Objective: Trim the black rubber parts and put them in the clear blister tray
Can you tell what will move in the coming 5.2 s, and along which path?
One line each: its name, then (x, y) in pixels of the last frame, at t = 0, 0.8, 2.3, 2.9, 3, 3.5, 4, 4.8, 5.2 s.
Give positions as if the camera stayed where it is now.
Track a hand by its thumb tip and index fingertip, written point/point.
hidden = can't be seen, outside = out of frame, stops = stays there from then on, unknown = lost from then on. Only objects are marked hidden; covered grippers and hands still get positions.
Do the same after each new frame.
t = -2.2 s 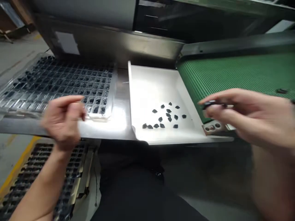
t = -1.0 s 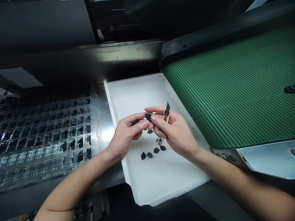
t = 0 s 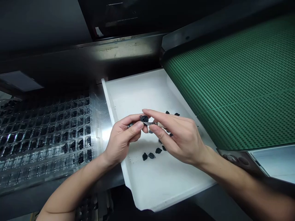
metal utility knife: (156, 124) (158, 125) (157, 128) (148, 136) (147, 136) (154, 132) (154, 122) (148, 126) (162, 128)
small black rubber part: (144, 119) (145, 120) (142, 119) (140, 118) (140, 118) (141, 119) (138, 117) (135, 117) (138, 120)
left hand: (144, 121)/(148, 116) (144, 122)/(148, 118) (141, 118)/(146, 120) (141, 119)/(142, 115) (142, 120)/(143, 115) (141, 118)/(142, 117) (140, 116)/(139, 116) (138, 116)/(138, 114) (137, 119)/(142, 125)
right hand: (152, 125)/(146, 111) (153, 126)/(147, 113) (145, 133)/(146, 121) (134, 137)/(142, 127) (134, 136)/(141, 128) (142, 130)/(141, 128) (143, 124)/(143, 126) (136, 127)/(139, 120) (144, 125)/(143, 127)

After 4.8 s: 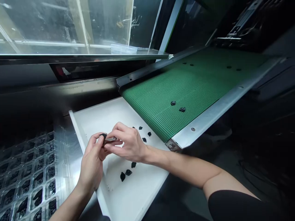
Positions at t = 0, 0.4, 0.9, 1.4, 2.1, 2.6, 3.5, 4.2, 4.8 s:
metal utility knife: (115, 141) (125, 139) (126, 141) (122, 148) (135, 143) (132, 140) (129, 140) (129, 141) (128, 143)
small black rubber part: (104, 136) (107, 138) (108, 139) (108, 140) (112, 152) (110, 150) hidden hidden hidden
left hand: (105, 134)/(107, 134) (106, 138)/(111, 142) (106, 136)/(110, 140) (106, 136)/(109, 141) (110, 136)/(119, 148) (109, 136)/(112, 144) (110, 137)/(115, 137) (113, 138)/(116, 146) (114, 139)/(117, 145)
right hand: (106, 144)/(107, 138) (112, 141)/(112, 143) (112, 141)/(110, 143) (111, 143)/(109, 143) (123, 137)/(116, 138) (125, 134)/(117, 137) (116, 143)/(114, 134) (115, 148)/(113, 138) (113, 148)/(119, 140)

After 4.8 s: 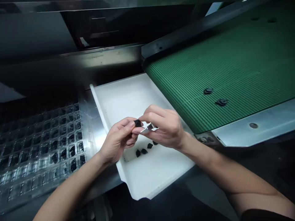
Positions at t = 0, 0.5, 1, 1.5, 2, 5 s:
metal utility knife: (151, 128) (143, 120) (140, 123) (140, 123) (142, 122) hidden
small black rubber part: (137, 123) (130, 121) (130, 121) (130, 122) (130, 122) hidden
left hand: (136, 121)/(138, 127) (125, 115)/(132, 125) (126, 116)/(132, 125) (127, 117)/(133, 125) (126, 117)/(133, 126) (29, 166)/(35, 162)
right hand: (134, 129)/(141, 122) (138, 123)/(134, 111) (137, 125)/(131, 114) (138, 124)/(131, 115) (139, 122)/(133, 112) unknown

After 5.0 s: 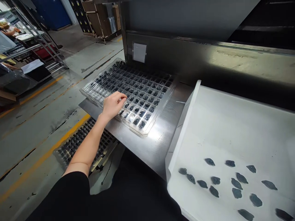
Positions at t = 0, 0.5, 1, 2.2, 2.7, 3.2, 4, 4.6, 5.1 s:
metal utility knife: hidden hidden outside (290, 170) outside (276, 160) (277, 160) (284, 161) (265, 168)
small black rubber part: hidden hidden (246, 177) (249, 149) (249, 140) (250, 141) (249, 141) (239, 134) (239, 139)
small black rubber part: hidden hidden (247, 184) hidden hidden hidden hidden hidden (224, 142)
left hand: (125, 98)/(127, 98) (128, 102)/(128, 102) (136, 97)/(138, 99) (267, 144)/(262, 147) (256, 139)/(257, 140) (252, 139)/(254, 138) (251, 139)/(255, 138) (242, 131)/(244, 131) (241, 134)/(237, 134)

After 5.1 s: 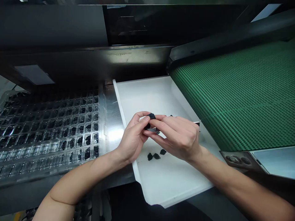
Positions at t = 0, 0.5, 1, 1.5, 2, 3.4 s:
metal utility knife: (168, 129) (170, 136) (184, 135) (181, 133) (186, 131) (172, 126)
small black rubber part: (152, 117) (147, 117) hidden hidden hidden (145, 123)
small black rubber part: (147, 126) (152, 125) (160, 120) (157, 120) (165, 127) (157, 123)
left hand: (149, 115)/(149, 114) (146, 116)/(146, 114) (157, 120)/(162, 119) (158, 120)/(158, 120) (162, 124)/(160, 129) (158, 122)/(154, 121)
right hand: (147, 128)/(151, 120) (156, 127)/(156, 124) (166, 123)/(165, 121) (164, 126)/(163, 123) (167, 128)/(163, 125) (164, 128)/(159, 116)

